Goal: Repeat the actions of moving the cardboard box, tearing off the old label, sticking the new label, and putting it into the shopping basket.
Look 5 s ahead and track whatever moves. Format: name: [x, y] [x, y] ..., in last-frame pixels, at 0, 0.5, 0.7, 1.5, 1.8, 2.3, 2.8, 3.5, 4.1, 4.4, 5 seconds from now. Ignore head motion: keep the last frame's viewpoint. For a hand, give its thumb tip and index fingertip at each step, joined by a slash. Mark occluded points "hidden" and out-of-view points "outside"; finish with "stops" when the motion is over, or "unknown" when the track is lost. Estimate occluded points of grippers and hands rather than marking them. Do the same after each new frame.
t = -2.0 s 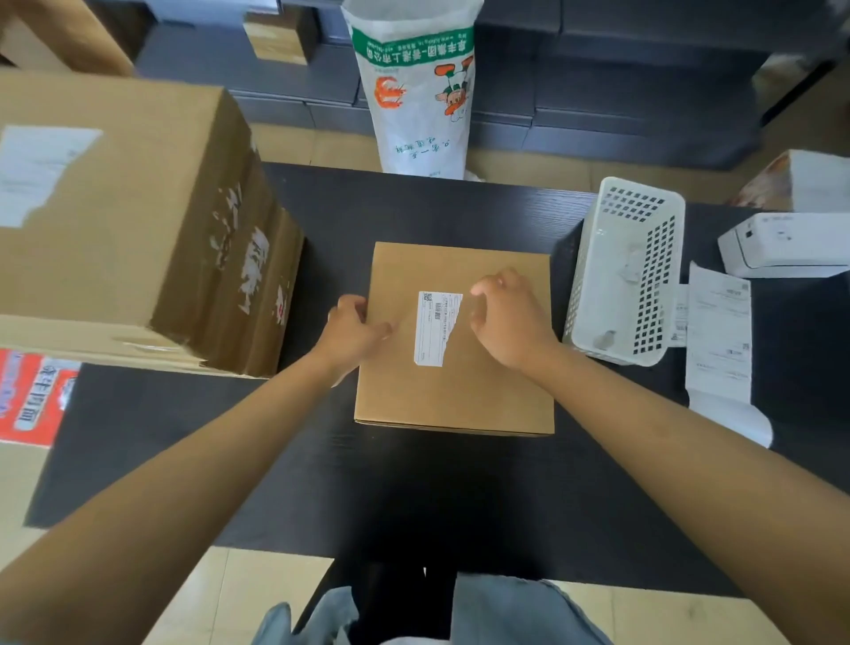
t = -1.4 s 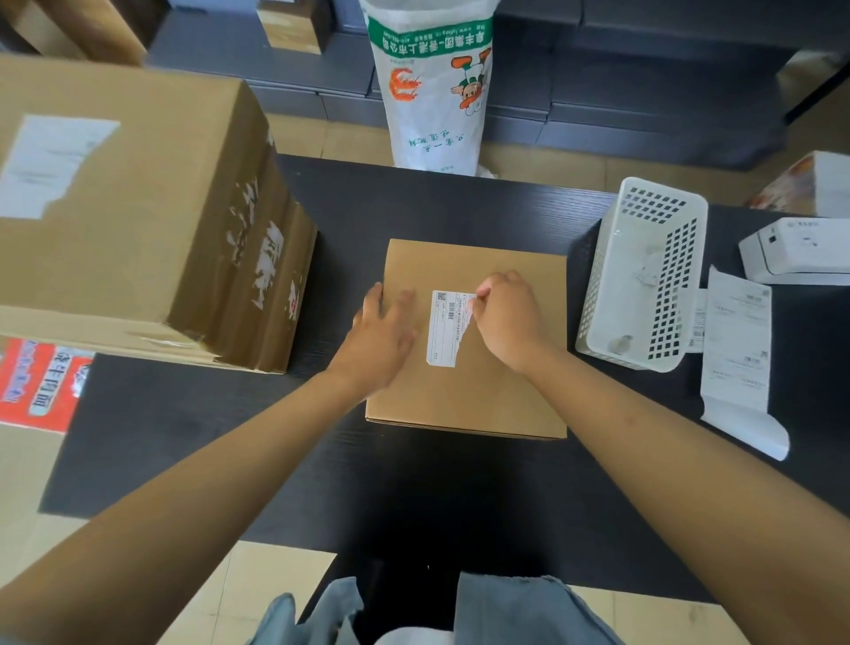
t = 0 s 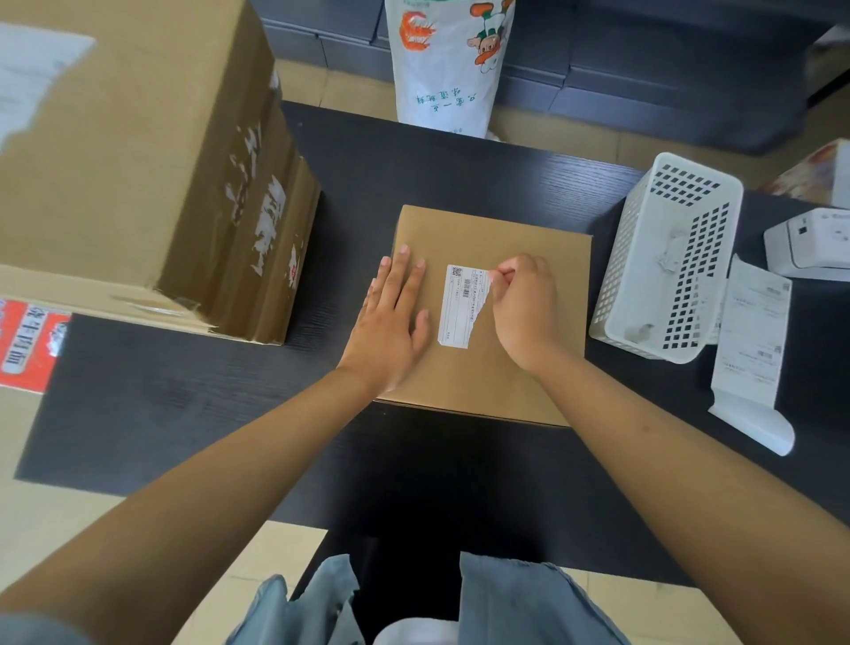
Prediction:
torn old white label: [462, 306] [462, 305] [462, 304] [462, 305] [461, 306] [463, 305] [460, 305] [458, 306] [456, 322] [467, 329] [451, 344]
right hand: [500, 271]/[497, 274] [500, 269]/[500, 272] [503, 266]/[500, 269] [497, 277]/[492, 273] [500, 269]/[495, 271] [502, 266]/[498, 270] [491, 286]/[508, 262] [486, 273]/[481, 277] [482, 303]/[477, 307] [504, 310]/[500, 310] [467, 339]/[466, 312]

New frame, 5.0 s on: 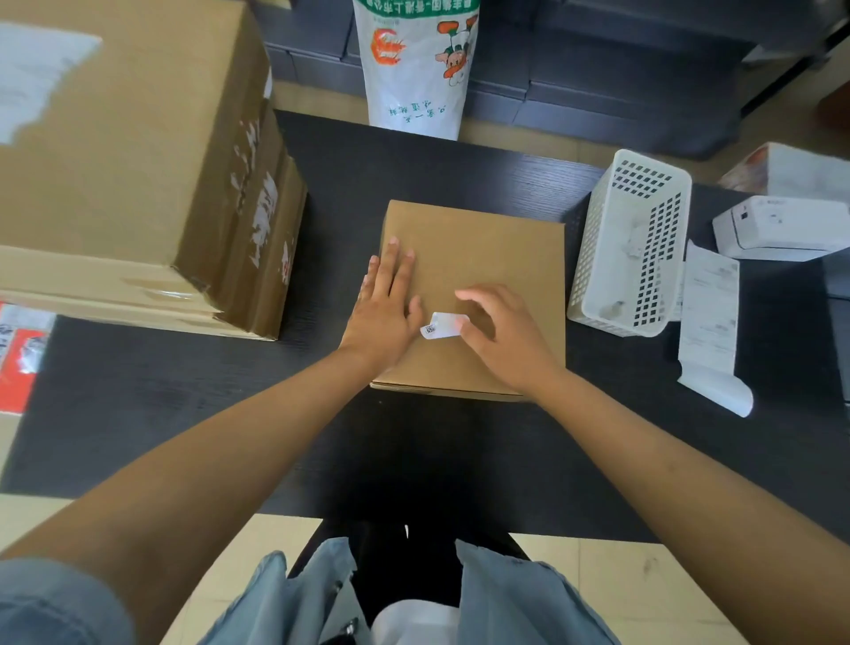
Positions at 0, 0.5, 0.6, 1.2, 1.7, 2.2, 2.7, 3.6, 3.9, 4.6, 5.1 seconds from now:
torn old white label: [444, 326] [518, 264] [567, 262] [632, 304] [615, 301] [612, 304] stops
new white shipping label: [708, 342] [708, 342] [708, 342] [708, 342] [708, 342] [708, 342] [708, 342] [708, 342] [713, 342] [726, 339] [729, 321]
long white label backing strip: [709, 328] [709, 328] [709, 328] [709, 328] [709, 328] [709, 328] [709, 328] [709, 328] [717, 327] [728, 319] [735, 323]
left hand: [414, 295]/[405, 249] [413, 296]/[404, 250] [415, 295]/[405, 249] [414, 293]/[405, 250] [420, 291]/[410, 255] [470, 258]/[465, 223] [626, 268]/[622, 240] [751, 329]/[742, 306] [742, 350]/[734, 327] [771, 350]/[755, 343] [766, 357]/[749, 357]
right hand: [458, 320]/[455, 295] [534, 267]/[528, 262] [578, 267]/[573, 259] [637, 298]/[622, 310] [628, 288]/[618, 295] [635, 279]/[635, 274] [754, 306]/[750, 291] [796, 349]/[786, 340] [736, 362]/[734, 373] [753, 375]/[749, 354] [766, 374]/[778, 358]

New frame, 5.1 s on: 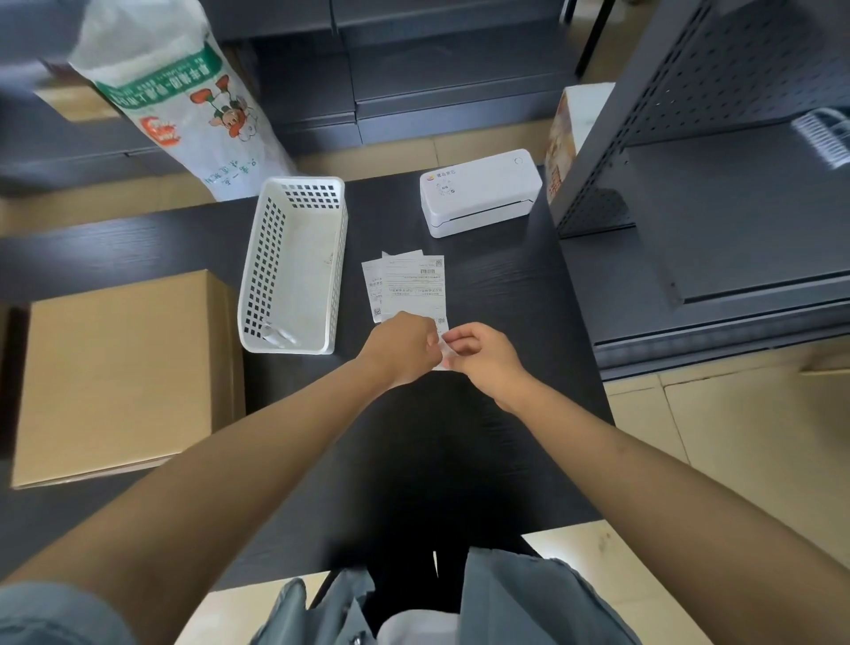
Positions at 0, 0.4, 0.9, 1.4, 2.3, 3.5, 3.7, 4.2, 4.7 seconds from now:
new white shipping label: [417, 307] [416, 305] [404, 294] [372, 295] [377, 264] [78, 348] [102, 358] [126, 363] [139, 365]
long white label backing strip: [417, 309] [431, 338] [433, 319] [446, 344] [434, 347] stops
left hand: [434, 338]/[433, 340] [421, 318]/[414, 321] [379, 285]/[377, 303] [335, 259]/[333, 278] [341, 258]/[347, 261] [6, 363]/[4, 356] [36, 379]/[54, 354] [58, 381]/[76, 357] [78, 384]/[94, 363]
right hand: [441, 355]/[444, 336] [455, 361]/[458, 337] [466, 358]/[465, 359] [488, 380]/[486, 375] [405, 254]/[400, 274] [86, 336]/[80, 332] [105, 344]/[99, 347] [132, 353]/[151, 326] [146, 355]/[156, 328]

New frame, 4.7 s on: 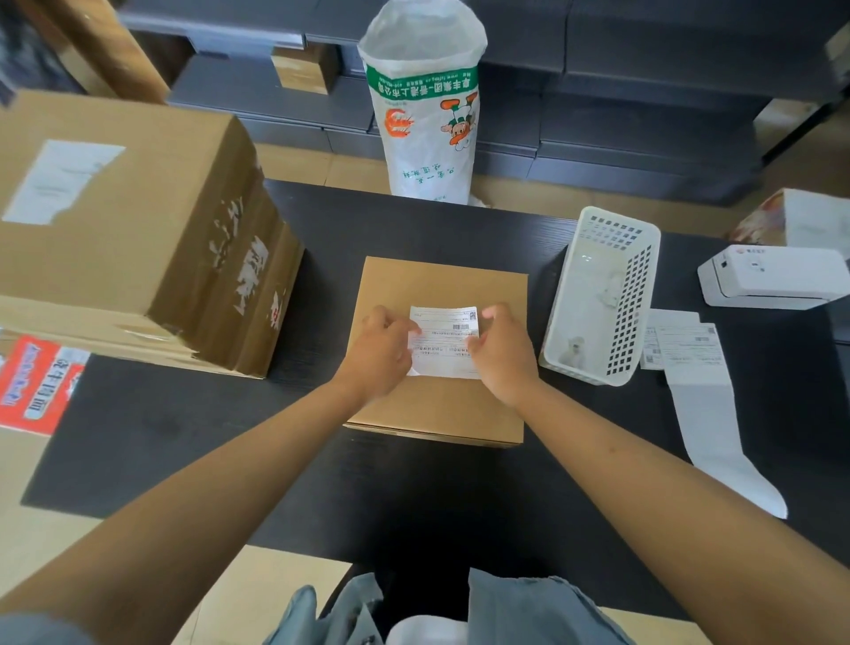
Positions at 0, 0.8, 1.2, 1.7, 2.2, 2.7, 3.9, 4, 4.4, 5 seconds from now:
small brown cardboard box: [440, 350] [437, 350] [434, 353] [432, 355] [432, 354] [445, 268] outside outside outside outside
new white shipping label: [444, 342] [441, 344] [443, 344] [442, 344] [442, 344] [460, 239] outside outside outside outside
left hand: [404, 344]/[415, 329] [420, 360]/[417, 309] [409, 344]/[401, 292] [370, 329]/[355, 314] [371, 336]/[354, 330] [364, 223]/[345, 234] outside outside outside outside
right hand: [468, 337]/[482, 315] [457, 356]/[474, 309] [462, 338]/[477, 297] [521, 338]/[531, 344] [512, 348]/[514, 362] [554, 241]/[549, 271] outside outside outside outside

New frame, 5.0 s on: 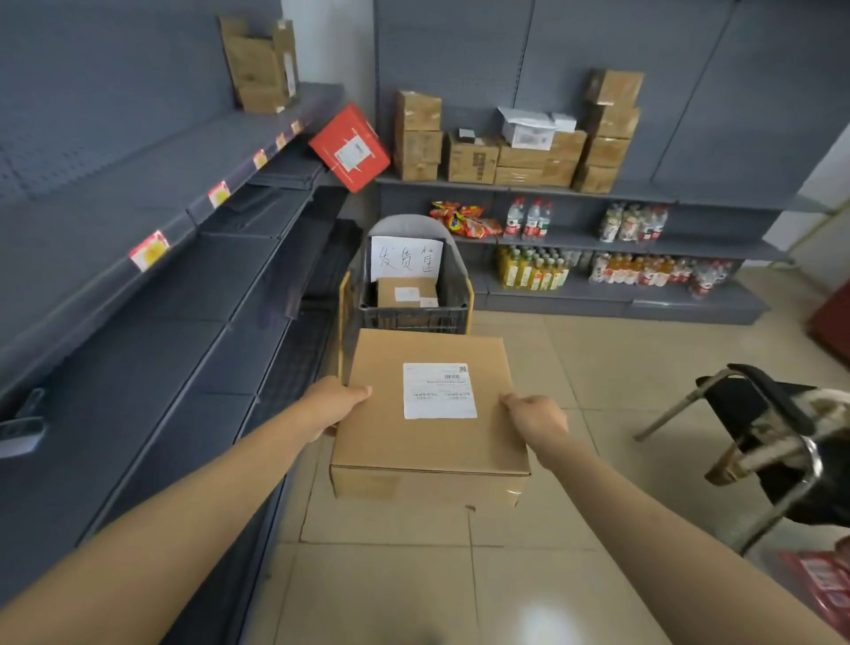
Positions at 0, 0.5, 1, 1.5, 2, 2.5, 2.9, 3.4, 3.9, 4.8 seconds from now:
small brown cardboard box: [430, 412] [417, 314] [416, 262] [413, 243] [407, 264] [407, 281] [408, 282] [405, 261] [410, 227] hidden
new white shipping label: [438, 391] [422, 307] [420, 260] [415, 244] [409, 263] [409, 280] [410, 280] [410, 278] [410, 278] hidden
left hand: [370, 385]/[362, 394] [373, 301]/[362, 312] [382, 248]/[371, 261] [386, 234]/[375, 244] [382, 256]/[375, 264] [380, 274]/[376, 279] [383, 276]/[376, 280] [384, 258]/[380, 256] [381, 186]/[380, 186] [266, 261]/[247, 262]
right hand: [506, 394]/[510, 419] [468, 303]/[472, 316] [457, 259]/[459, 274] [445, 243]/[446, 255] [437, 261]/[440, 271] [432, 280]/[437, 288] [429, 279]/[438, 284] [431, 264]/[433, 267] [424, 189]/[424, 190] [291, 234]/[282, 238]

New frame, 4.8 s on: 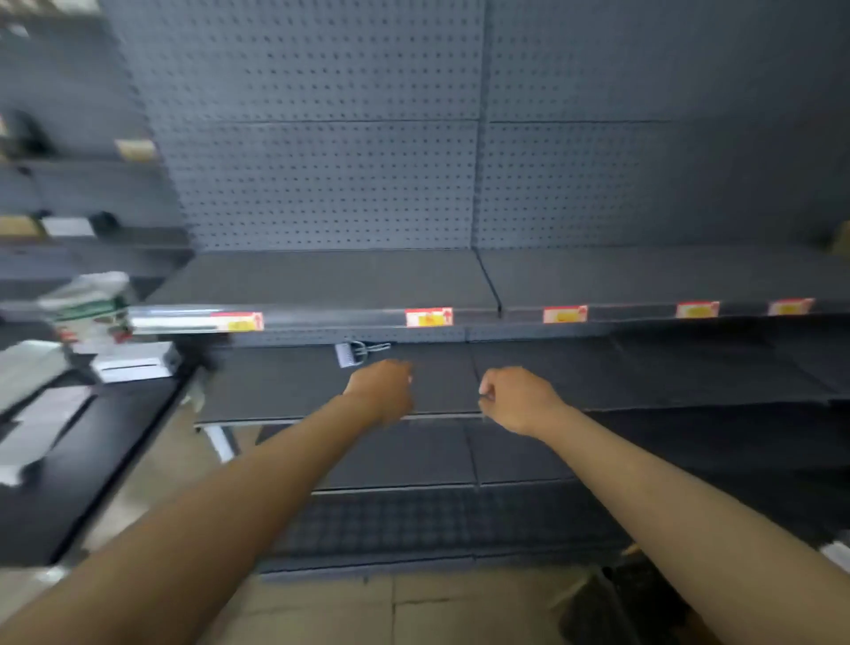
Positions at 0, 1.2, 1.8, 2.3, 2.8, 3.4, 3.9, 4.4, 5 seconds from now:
left hand: [407, 393]/[408, 379] outside outside outside outside outside outside outside outside
right hand: [482, 397]/[482, 392] outside outside outside outside outside outside outside outside

